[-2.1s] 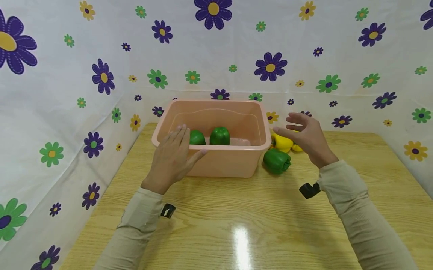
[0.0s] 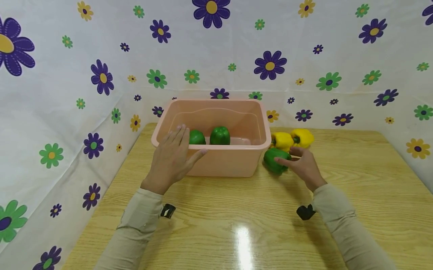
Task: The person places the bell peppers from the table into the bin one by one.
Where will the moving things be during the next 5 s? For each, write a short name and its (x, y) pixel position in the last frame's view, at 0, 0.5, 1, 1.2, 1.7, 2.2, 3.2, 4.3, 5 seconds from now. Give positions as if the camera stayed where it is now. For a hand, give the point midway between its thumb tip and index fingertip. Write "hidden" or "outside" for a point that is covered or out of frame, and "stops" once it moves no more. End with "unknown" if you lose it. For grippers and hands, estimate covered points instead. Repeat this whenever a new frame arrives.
green bell pepper: (276, 161) (276, 161) (277, 161) (277, 161) (276, 161) (277, 161) (280, 153) (287, 134) (284, 119)
right hand: (273, 151) (269, 155) (267, 157) (266, 157) (267, 157) (267, 158) (273, 151) (279, 132) (277, 120)

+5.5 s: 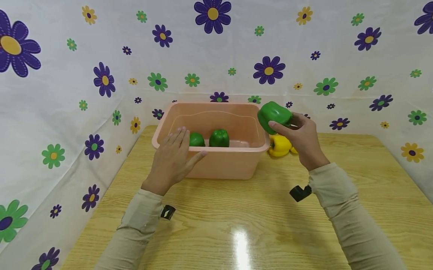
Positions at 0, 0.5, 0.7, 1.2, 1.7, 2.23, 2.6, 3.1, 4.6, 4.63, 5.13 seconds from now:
green bell pepper: (274, 118) (270, 117) (269, 117) (266, 118) (263, 118) (262, 118) (241, 143) stops
right hand: (268, 118) (264, 118) (263, 118) (260, 119) (258, 119) (258, 117) (262, 116) (270, 115) (274, 128) (274, 128) (272, 134)

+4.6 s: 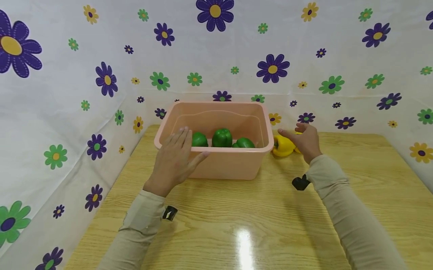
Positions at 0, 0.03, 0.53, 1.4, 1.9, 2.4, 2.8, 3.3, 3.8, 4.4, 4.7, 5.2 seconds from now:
yellow bell pepper: (283, 146) (283, 146) (283, 146) (283, 145) (283, 145) (282, 145) (282, 146) (282, 146) (282, 146) (286, 138) (288, 132) (294, 121)
right hand: (278, 127) (277, 128) (275, 134) (275, 140) (274, 141) (273, 142) (272, 143) (272, 143) (273, 143) (275, 136) (280, 130) (288, 120)

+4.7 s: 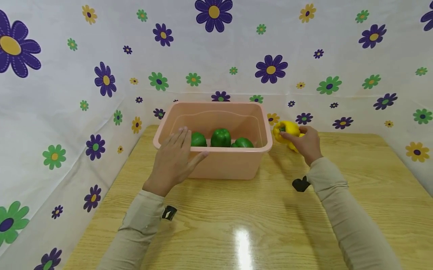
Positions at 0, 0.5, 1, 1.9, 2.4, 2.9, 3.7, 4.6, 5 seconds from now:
yellow bell pepper: (286, 132) (292, 121) (291, 112) (280, 103) (275, 102) (271, 102) (265, 104) (261, 107) (242, 147)
right hand: (279, 130) (286, 120) (286, 112) (275, 104) (270, 103) (266, 102) (261, 105) (260, 105) (262, 103)

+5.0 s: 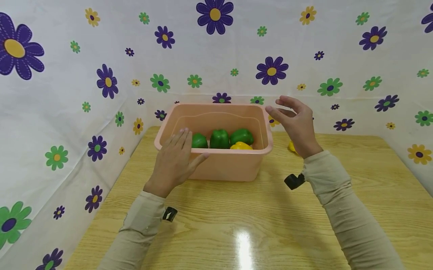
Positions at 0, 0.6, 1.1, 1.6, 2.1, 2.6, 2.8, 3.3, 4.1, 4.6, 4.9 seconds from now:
yellow bell pepper: (292, 147) (292, 147) (292, 147) (292, 147) (292, 147) (301, 139) stops
right hand: (263, 104) (272, 102) (284, 107) (294, 118) (297, 130) (295, 135) (294, 136) (294, 138) stops

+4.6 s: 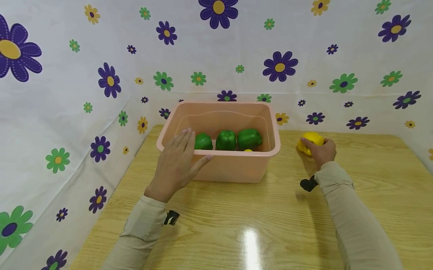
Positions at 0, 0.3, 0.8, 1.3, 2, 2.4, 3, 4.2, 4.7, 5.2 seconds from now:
yellow bell pepper: (311, 143) (310, 143) (311, 145) (314, 145) (316, 131) (315, 119) (310, 106) (279, 101) (270, 104) (268, 106)
right hand: (300, 138) (300, 138) (302, 140) (303, 140) (304, 125) (305, 114) (302, 103) (273, 98) (264, 100) (262, 102)

